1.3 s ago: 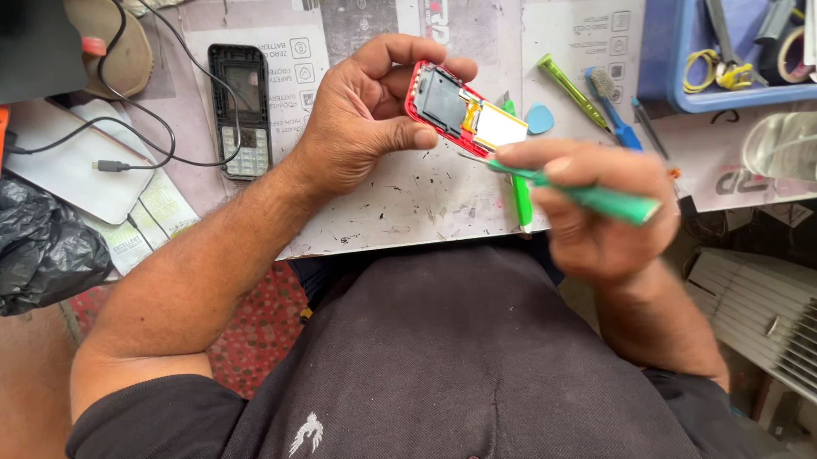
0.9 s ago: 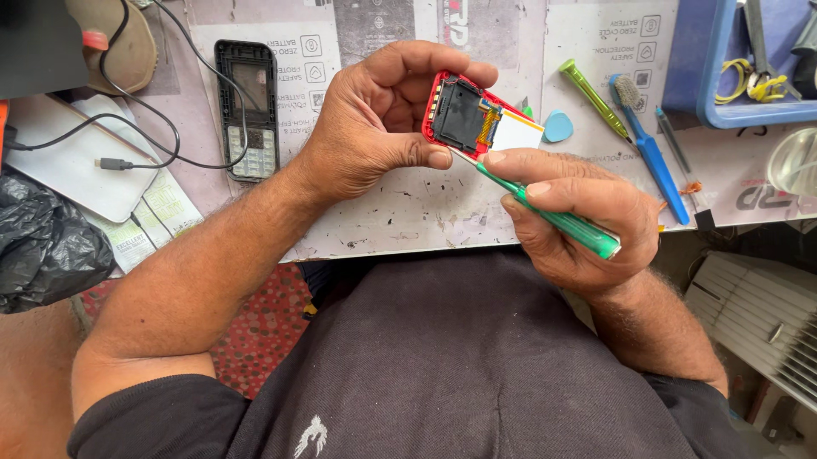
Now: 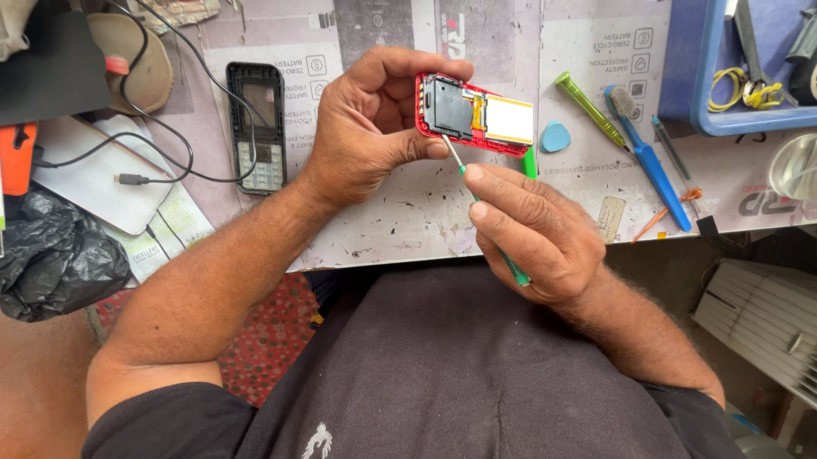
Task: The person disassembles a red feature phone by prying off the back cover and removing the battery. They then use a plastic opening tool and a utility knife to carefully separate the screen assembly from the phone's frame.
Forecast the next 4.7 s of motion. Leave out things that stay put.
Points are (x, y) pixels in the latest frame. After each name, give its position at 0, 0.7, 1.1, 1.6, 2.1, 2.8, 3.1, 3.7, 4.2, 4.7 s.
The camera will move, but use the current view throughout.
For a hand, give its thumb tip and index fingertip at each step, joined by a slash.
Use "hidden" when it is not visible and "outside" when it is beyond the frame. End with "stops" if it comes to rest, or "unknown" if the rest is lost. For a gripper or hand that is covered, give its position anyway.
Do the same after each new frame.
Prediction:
red feature phone: (474, 115) (461, 103) (462, 111) (461, 114) (466, 125) (469, 137) stops
green-handled screwdriver: (485, 210) (456, 192) (457, 184) (561, 171) (532, 124) (539, 131) (545, 129) (547, 130) stops
left hand: (448, 151)/(440, 77) (436, 132)/(423, 63) (434, 131)/(427, 60) (431, 127)/(435, 54) (440, 150)/(448, 68) (445, 168)/(453, 81) (448, 167)/(457, 81) (446, 170)/(460, 84) unknown
right hand: (476, 214)/(482, 202) (454, 202)/(447, 185) (453, 197)/(447, 180) (507, 177)/(536, 157) (453, 161)/(507, 125) (465, 159)/(517, 128) (464, 159)/(522, 126) (465, 166)/(526, 127) (469, 167)/(529, 132) (475, 171)/(533, 131)

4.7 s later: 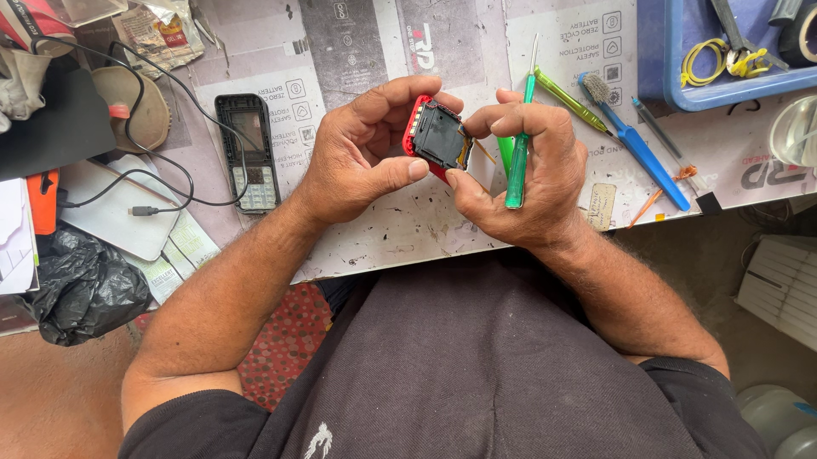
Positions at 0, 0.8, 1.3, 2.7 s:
red feature phone: (443, 139) (439, 144) (440, 142) (432, 157)
green-handled screwdriver: (523, 124) (523, 128) (526, 127) (548, 151)
right hand: (456, 169)/(501, 125) (447, 174)/(500, 127) (447, 174)/(505, 126) (488, 180)/(528, 145)

